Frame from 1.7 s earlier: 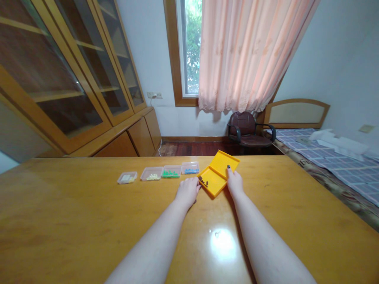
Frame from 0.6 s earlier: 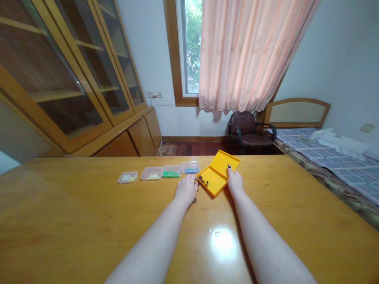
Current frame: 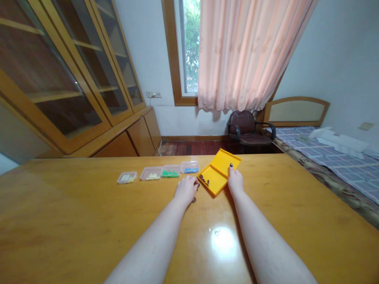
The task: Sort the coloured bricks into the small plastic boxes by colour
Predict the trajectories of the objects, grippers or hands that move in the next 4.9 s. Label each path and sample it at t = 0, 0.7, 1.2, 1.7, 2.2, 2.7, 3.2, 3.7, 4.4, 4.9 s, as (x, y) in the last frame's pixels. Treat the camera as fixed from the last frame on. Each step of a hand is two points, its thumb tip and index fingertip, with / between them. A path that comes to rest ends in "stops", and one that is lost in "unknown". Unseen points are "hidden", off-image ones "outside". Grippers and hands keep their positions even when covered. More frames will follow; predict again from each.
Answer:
left hand: (197, 185)/(197, 184) (198, 181)/(199, 177) (197, 185)/(197, 184) (199, 180)/(200, 176) (192, 182)/(192, 180) (197, 179)/(198, 179) (199, 181)/(201, 177) (199, 187)/(197, 187) stops

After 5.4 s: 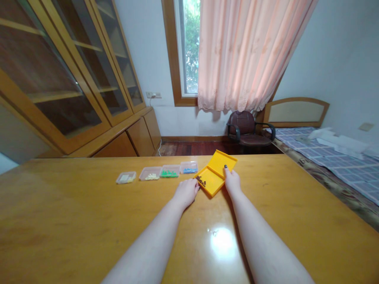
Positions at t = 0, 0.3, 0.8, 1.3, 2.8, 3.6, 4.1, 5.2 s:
left hand: (199, 186)/(197, 188) (199, 186)/(197, 188) (198, 186)/(197, 188) (198, 186)/(197, 188) (198, 189)/(200, 183) (194, 186)/(195, 185) (198, 183)/(199, 175) (195, 185)/(193, 188)

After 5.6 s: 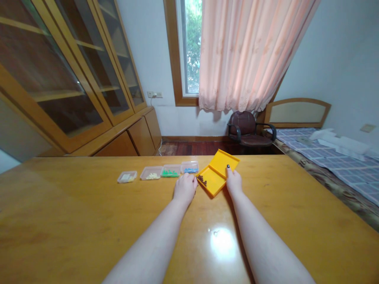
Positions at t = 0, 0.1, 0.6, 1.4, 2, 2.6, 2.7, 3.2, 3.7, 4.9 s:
left hand: (194, 178)/(193, 182) (196, 178)/(195, 182) (197, 186)/(192, 187) (196, 183)/(195, 185) (199, 186)/(195, 184) (196, 186)/(195, 187) (196, 185)/(195, 186) (196, 184)/(194, 184) stops

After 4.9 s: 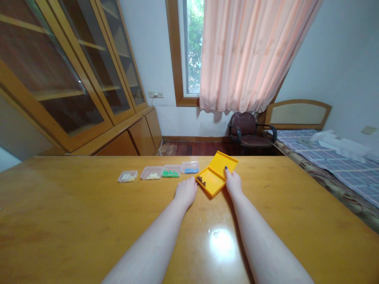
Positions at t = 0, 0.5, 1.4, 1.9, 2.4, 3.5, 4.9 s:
left hand: (196, 183)/(194, 184) (196, 182)/(194, 184) (196, 180)/(195, 182) (201, 182)/(202, 179) (197, 195)/(183, 184) (200, 186)/(204, 184) (198, 186)/(196, 185)

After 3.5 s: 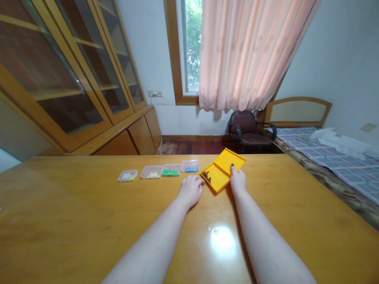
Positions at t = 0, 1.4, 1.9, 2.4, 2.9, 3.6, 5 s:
left hand: (201, 185)/(204, 183) (199, 184)/(197, 184) (198, 183)/(196, 185) (197, 183)/(196, 185) (198, 182)/(196, 186) (197, 182)/(195, 184) (196, 186)/(196, 188)

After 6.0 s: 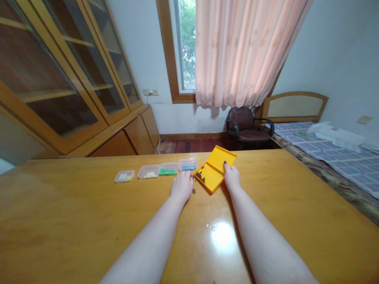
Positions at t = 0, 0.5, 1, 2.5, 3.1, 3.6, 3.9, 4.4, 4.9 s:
small brown brick: (194, 191) (194, 191) (194, 191) hidden hidden (210, 175) (211, 174) (211, 174) (208, 176)
left hand: (192, 178)/(191, 176) (193, 181)/(193, 181) (192, 177)/(192, 173) (197, 182)/(194, 184) (193, 181)/(192, 184) (194, 178)/(191, 176) (197, 185)/(195, 185) (191, 181)/(187, 182) (188, 173)/(188, 177)

